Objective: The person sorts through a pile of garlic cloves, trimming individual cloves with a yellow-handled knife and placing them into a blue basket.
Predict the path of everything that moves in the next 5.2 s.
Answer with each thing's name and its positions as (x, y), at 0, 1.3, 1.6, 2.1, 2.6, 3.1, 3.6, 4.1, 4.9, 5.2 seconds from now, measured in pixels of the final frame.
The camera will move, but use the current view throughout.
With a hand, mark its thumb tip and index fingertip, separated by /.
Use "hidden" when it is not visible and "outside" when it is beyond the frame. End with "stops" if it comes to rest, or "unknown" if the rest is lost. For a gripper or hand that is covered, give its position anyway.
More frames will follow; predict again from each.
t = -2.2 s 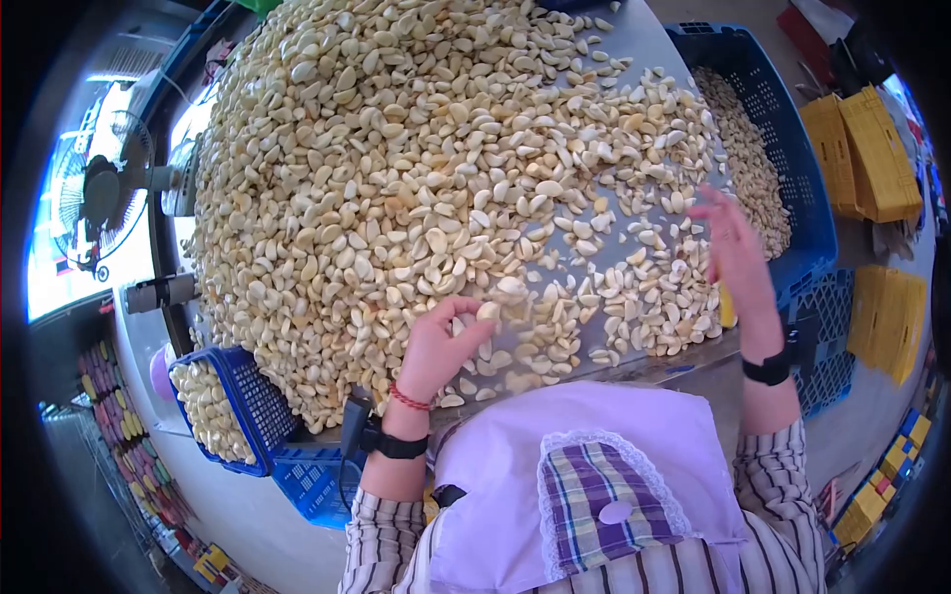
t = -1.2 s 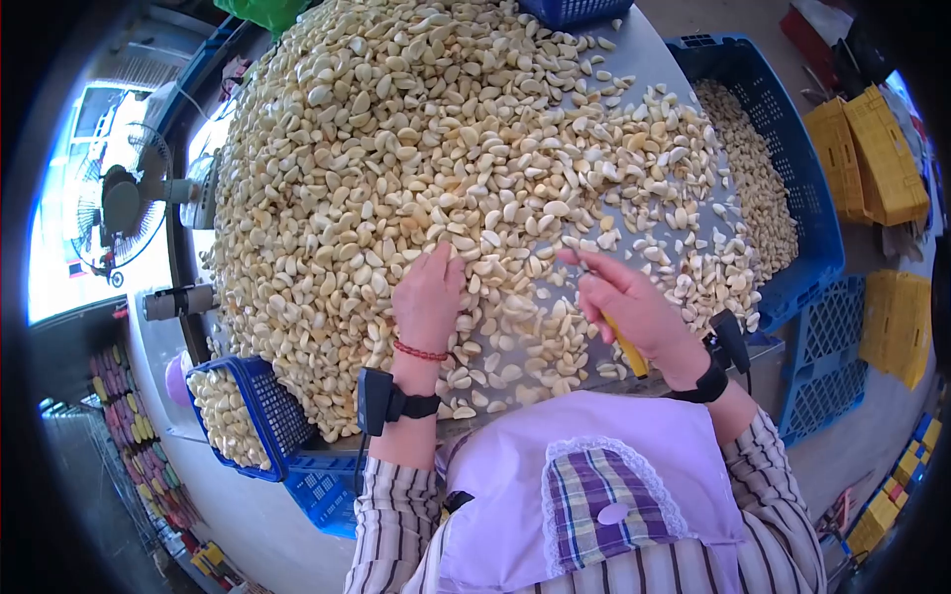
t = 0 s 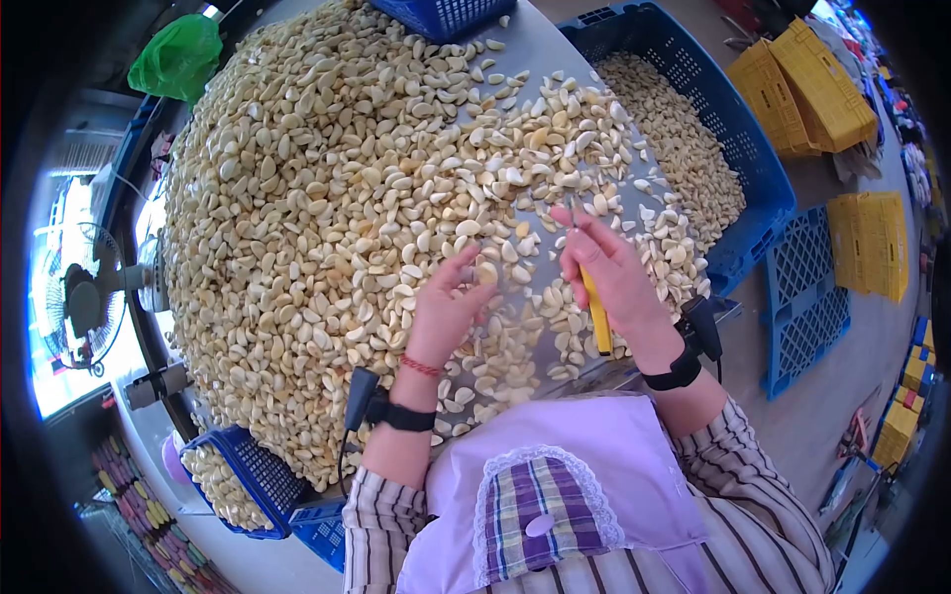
yellow-handled knife: (591, 288) (642, 267) (623, 294) (542, 327) (587, 301) (550, 317) (575, 294) (479, 370) (434, 419) (450, 377)
cream garlic clove: (484, 273) hidden (482, 284) (464, 335) (191, 458) hidden hidden hidden hidden hidden
white garlic clove: hidden hidden (513, 270) (479, 300) (209, 472) hidden hidden hidden hidden hidden
peeled garlic clove: hidden hidden hidden hidden hidden hidden hidden hidden (395, 445) (339, 411)
left hand: (486, 289)/(481, 257) (515, 284)/(517, 269) (515, 283)/(506, 271) (500, 337)/(485, 318) (194, 469)/(188, 457) (400, 371)/(348, 337) (334, 359)/(319, 349) (348, 423)/(338, 419) (395, 452)/(379, 450) (350, 398)/(343, 403)
right hand: (580, 232)/(559, 218) (641, 205)/(611, 182) (613, 234)/(588, 217) (518, 338)/(494, 291) (565, 251)/(545, 228) (521, 266)/(505, 250) (553, 240)/(533, 228) (435, 343)/(425, 324) (423, 441)/(385, 413) (418, 378)/(401, 347)

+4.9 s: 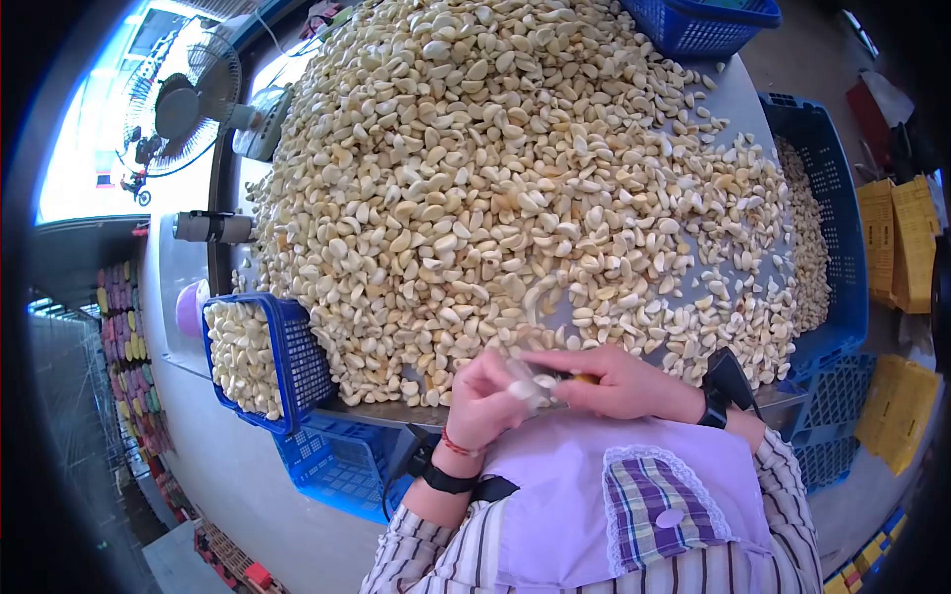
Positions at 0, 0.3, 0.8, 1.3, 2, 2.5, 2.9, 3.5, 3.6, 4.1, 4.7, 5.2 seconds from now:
yellow-handled knife: (581, 379) (604, 346) (583, 355) (598, 353) (573, 376) (579, 372) (582, 372) (604, 350) (605, 349) (589, 358) (588, 356) (615, 344)
peeled garlic clove: (525, 391) (439, 334) (432, 360) (424, 397) hidden hidden hidden hidden hidden hidden hidden hidden
peeled garlic clove: hidden hidden (484, 329) (440, 369) (535, 358) (542, 356) (542, 353) hidden hidden hidden hidden hidden
left hand: (521, 397)/(504, 390) (459, 326)/(446, 327) (472, 340)/(470, 340) (420, 373)/(422, 364) (513, 370)/(516, 361) (533, 377)/(523, 344) (531, 369)/(529, 358) (480, 347)/(478, 353) (489, 327)/(479, 305) (537, 360)/(532, 348) (539, 355)/(524, 349) (461, 314)/(455, 304)
right hand: (559, 397)/(527, 355) (578, 333)/(562, 299) (558, 371)/(543, 317) (573, 341)/(555, 314) (546, 397)/(522, 336) (557, 392)/(533, 338) (560, 393)/(534, 329) (576, 338)/(559, 307) (578, 337)/(561, 306) (562, 371)/(545, 312) (564, 359)/(545, 314) (589, 322)/(571, 297)

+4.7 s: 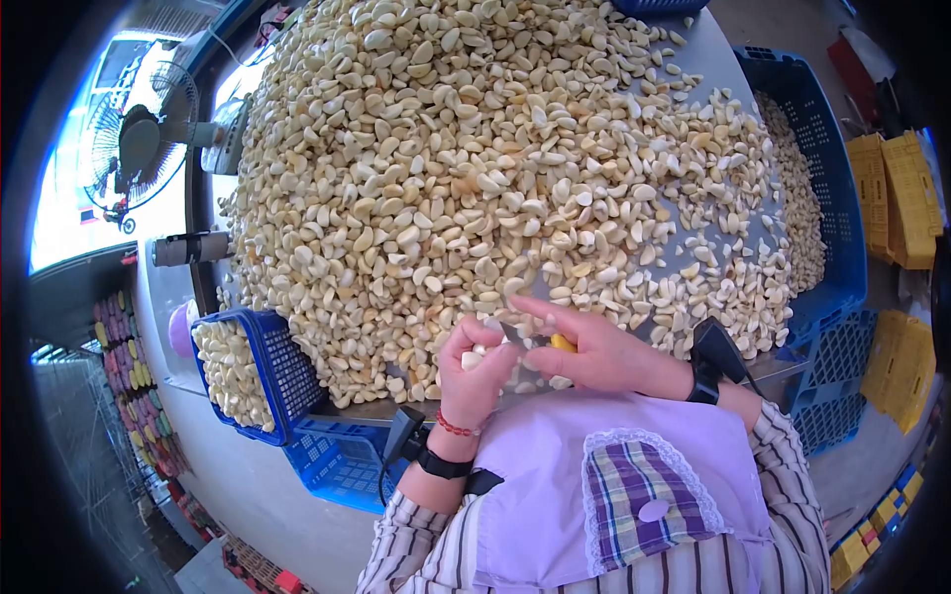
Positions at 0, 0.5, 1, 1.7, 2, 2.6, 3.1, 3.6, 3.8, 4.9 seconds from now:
yellow-handled knife: (560, 343) (590, 327) (559, 338) (580, 323) (573, 319) (580, 318) (583, 319) (590, 317) (570, 321) (577, 321)
peeled garlic clove: hidden (433, 286) (490, 308) hidden hidden hidden hidden hidden hidden hidden
peeled garlic clove: hidden hidden hidden hidden hidden hidden hidden hidden (436, 286) (457, 279)
left hand: (510, 345)/(493, 341) (428, 308)/(421, 298) (484, 320)/(479, 313) (397, 275)/(391, 255) (406, 271)/(403, 249) (405, 268)/(406, 267) (209, 361)/(181, 375) (429, 288)/(418, 286) (436, 298)/(430, 292) (462, 287)/(448, 281)
right hand: (534, 349)/(511, 302) (559, 306)/(540, 280) (533, 344)/(517, 295) (554, 311)/(539, 272) (545, 326)/(528, 285) (553, 320)/(539, 278) (556, 306)/(546, 268) (558, 317)/(550, 274) (542, 331)/(533, 282) (546, 330)/(534, 273)

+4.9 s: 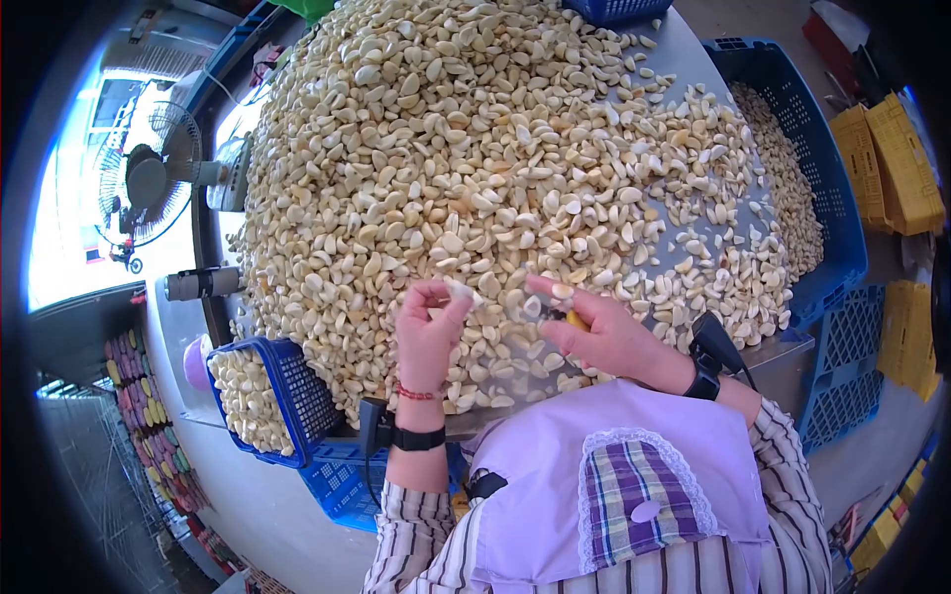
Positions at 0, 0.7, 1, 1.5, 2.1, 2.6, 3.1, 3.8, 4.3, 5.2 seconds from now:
yellow-handled knife: (574, 321) (590, 325) (587, 315) (578, 308) (584, 304) (584, 320) (594, 313) (586, 311) (588, 300) (598, 305)
peeled garlic clove: hidden hidden hidden hidden (442, 248) (536, 296) hidden hidden hidden hidden
left hand: (464, 300)/(451, 295) (369, 268)/(366, 247) (382, 242)/(375, 240) (366, 229)/(350, 230) (425, 256)/(424, 246) (512, 304)/(511, 302) (448, 242)/(440, 228) (406, 295)/(429, 292) (441, 236)/(440, 226) (384, 228)/(381, 219)
right hand: (544, 331)/(529, 280) (562, 303)/(544, 272) (564, 311)/(545, 273) (553, 318)/(537, 276) (555, 315)/(544, 270) (553, 325)/(531, 277) (572, 292)/(556, 258) (560, 307)/(541, 269) (564, 310)/(548, 263) (573, 306)/(553, 268)

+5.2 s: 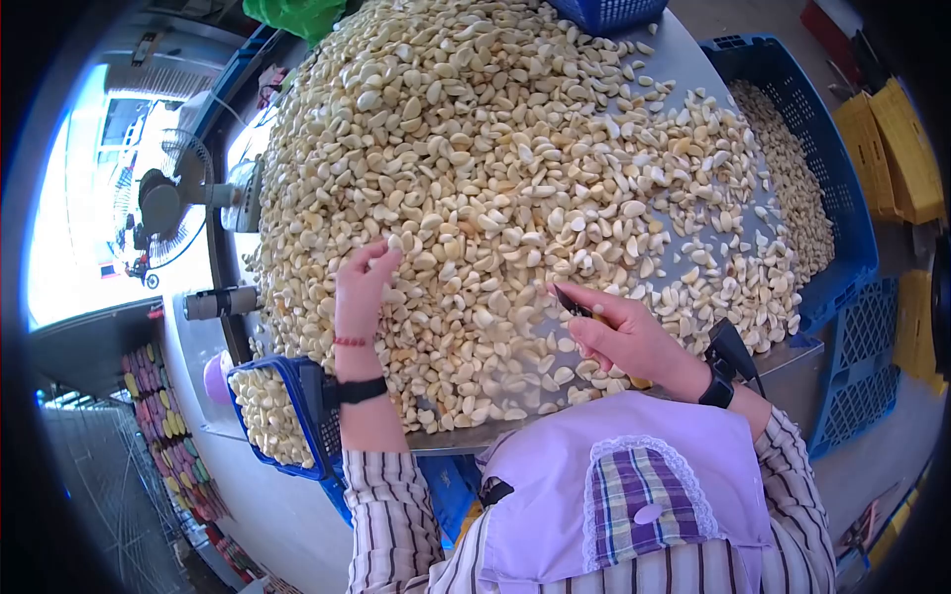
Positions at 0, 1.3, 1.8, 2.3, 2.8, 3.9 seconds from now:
yellow-handled knife: (600, 324) (603, 316) (618, 321) (583, 341) (580, 361) (593, 328)
white garlic clove: hidden hidden hidden (494, 329) (528, 356) (453, 409)
left hand: (394, 252)/(391, 243) (298, 397)/(296, 383) (397, 329)/(395, 329) (484, 337)/(489, 317) (512, 361)/(516, 352) (453, 413)/(456, 402)
right hand: (575, 326)/(556, 289) (582, 315)/(570, 277) (599, 288)/(585, 254) (556, 356)/(545, 300) (555, 379)/(528, 324) (569, 337)/(553, 299)

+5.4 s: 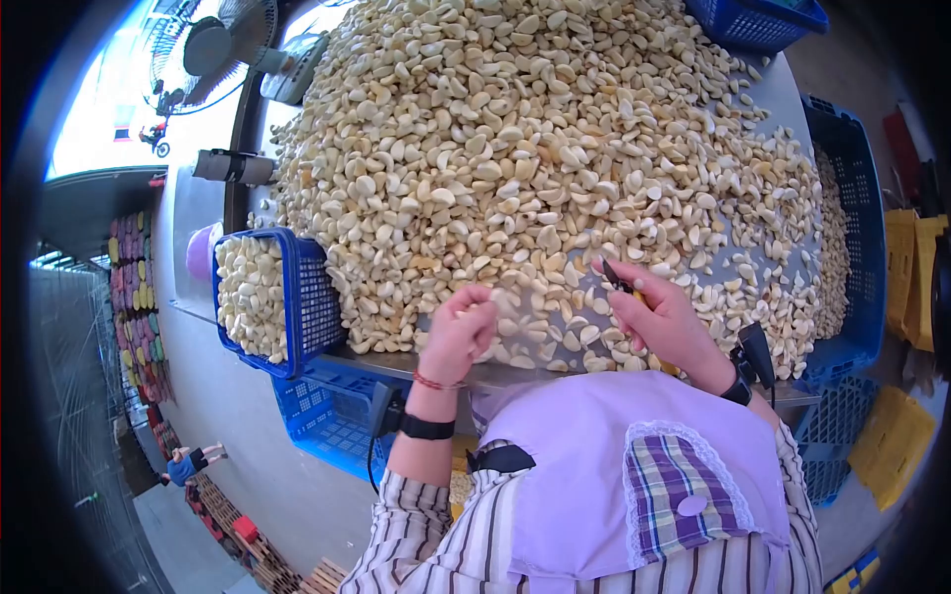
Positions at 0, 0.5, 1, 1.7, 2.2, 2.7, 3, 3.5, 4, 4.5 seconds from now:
yellow-handled knife: (637, 304) (616, 337) (605, 344) (645, 329) (650, 333) (651, 336) (643, 343) (606, 321) (603, 338) (617, 311)
white garlic clove: hidden (523, 315) (563, 313) hidden hidden hidden hidden hidden hidden hidden
plump garlic clove: hidden hidden hidden hidden hidden hidden (316, 299) (556, 304) (559, 308) (493, 301)
left hand: (492, 308)/(499, 297) (508, 323)/(511, 303) (565, 325)/(548, 310) (237, 330)/(240, 332) (234, 333)/(230, 330) (270, 302)/(267, 296) (322, 312)/(306, 302) (553, 317)/(553, 288) (545, 319)/(543, 299) (476, 301)/(480, 293)
right hand: (614, 302)/(603, 268) (590, 354)/(573, 289) (588, 366)/(565, 291) (618, 279)/(609, 240) (630, 275)/(621, 242) (625, 279)/(614, 250) (617, 285)/(606, 254) (584, 329)/(570, 270) (574, 355)/(559, 270) (599, 298)/(578, 259)

